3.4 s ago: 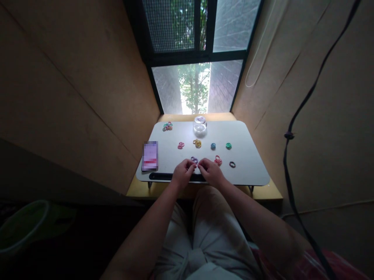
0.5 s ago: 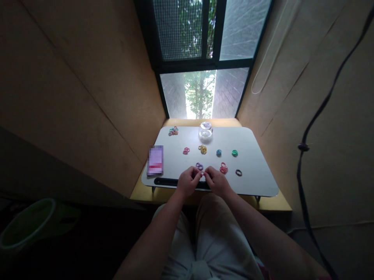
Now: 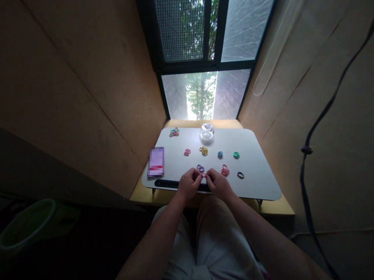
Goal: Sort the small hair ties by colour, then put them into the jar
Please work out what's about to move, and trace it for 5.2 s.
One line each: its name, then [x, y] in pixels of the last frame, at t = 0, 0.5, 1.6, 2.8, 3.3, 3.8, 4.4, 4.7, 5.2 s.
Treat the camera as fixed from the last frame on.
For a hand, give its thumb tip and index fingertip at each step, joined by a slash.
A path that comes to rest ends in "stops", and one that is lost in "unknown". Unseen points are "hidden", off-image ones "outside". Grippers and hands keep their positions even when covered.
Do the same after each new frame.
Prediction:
pink hair tie: [204, 176] [204, 176] [203, 176] [202, 177] [202, 179] [202, 176] [184, 151] [186, 151] [189, 151]
left hand: [203, 174]/[200, 178] [202, 176]/[201, 179] [202, 175]/[201, 175] [201, 174]/[200, 177] [202, 176]/[202, 178] [201, 174]/[201, 177] [184, 150]/[183, 151] [186, 149]/[184, 151] [189, 153]/[190, 150]

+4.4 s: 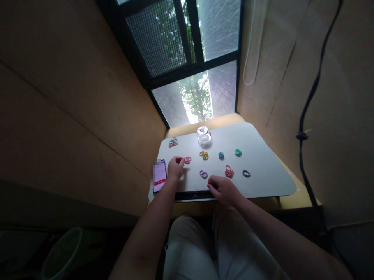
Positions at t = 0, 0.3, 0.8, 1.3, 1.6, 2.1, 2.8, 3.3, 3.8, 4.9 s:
red hair tie: hidden hidden hidden hidden hidden hidden [171, 148] [171, 151] [207, 180] [208, 185]
left hand: [185, 159]/[184, 160] [187, 157]/[186, 159] [189, 161]/[191, 158] [189, 159]/[191, 158] [180, 156]/[181, 154] [172, 151]/[172, 148] [170, 149]/[171, 148] [171, 150]/[171, 150] [205, 182]/[206, 183] [206, 186]/[206, 187]

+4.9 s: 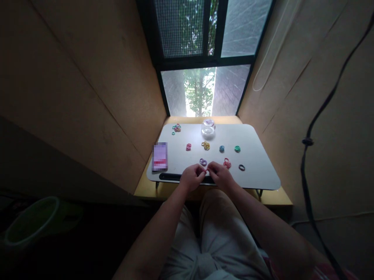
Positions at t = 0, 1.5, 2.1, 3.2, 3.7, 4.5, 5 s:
red hair tie: [207, 171] [207, 169] [207, 168] [227, 159] hidden hidden hidden
left hand: [205, 172]/[204, 173] [206, 169]/[205, 171] [205, 169]/[204, 172] [227, 158]/[226, 160] [205, 157]/[202, 158] [173, 135]/[172, 132] [175, 133]/[173, 135]
right hand: [209, 170]/[208, 172] [210, 170]/[208, 170] [211, 168]/[210, 169] [226, 179]/[232, 184] [227, 180]/[235, 185] [224, 180]/[230, 186] [225, 179]/[230, 186]

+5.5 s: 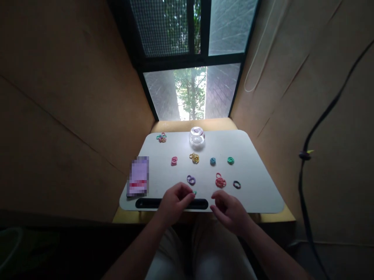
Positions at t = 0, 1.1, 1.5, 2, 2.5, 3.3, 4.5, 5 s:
green hair tie: [195, 194] [211, 196] [211, 199] [210, 198] [232, 170] [231, 157] hidden hidden
left hand: [194, 193]/[190, 194] [208, 200]/[207, 199] [208, 201]/[207, 201] [208, 201]/[207, 202] [207, 200]/[206, 202] [206, 198]/[205, 200] [157, 142]/[161, 134] [159, 140]/[160, 140]
right hand: [213, 207]/[213, 203] [211, 195]/[215, 199] [212, 196]/[214, 202] [213, 196]/[214, 200] [235, 171]/[234, 174] [239, 151]/[238, 152] [203, 198]/[205, 204] [203, 200]/[206, 206]

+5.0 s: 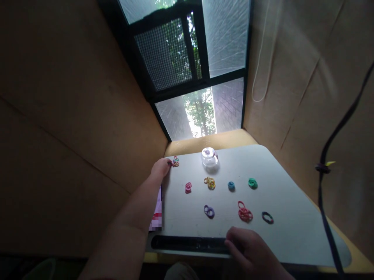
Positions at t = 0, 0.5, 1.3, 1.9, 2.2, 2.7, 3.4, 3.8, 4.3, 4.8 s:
green hair tie: [170, 163] [166, 173] [179, 208] [225, 234] [226, 236] [228, 241] [226, 238] stops
green hair tie: hidden [165, 173] [172, 189] [179, 205] stops
left hand: [172, 164]/[173, 164] [166, 172]/[166, 171] [182, 209]/[177, 205] [229, 241]/[229, 232] [232, 243]/[227, 238] [231, 247]/[226, 243] [225, 239]/[223, 239] [225, 238]/[222, 235] [228, 242]/[225, 235] [226, 238]/[224, 240]
right hand: [227, 242]/[232, 251] [227, 241]/[231, 250] [227, 240]/[230, 245] [228, 237]/[227, 233] [230, 239]/[224, 234] [230, 242]/[233, 244] [229, 238]/[231, 239] [230, 234]/[233, 237] stops

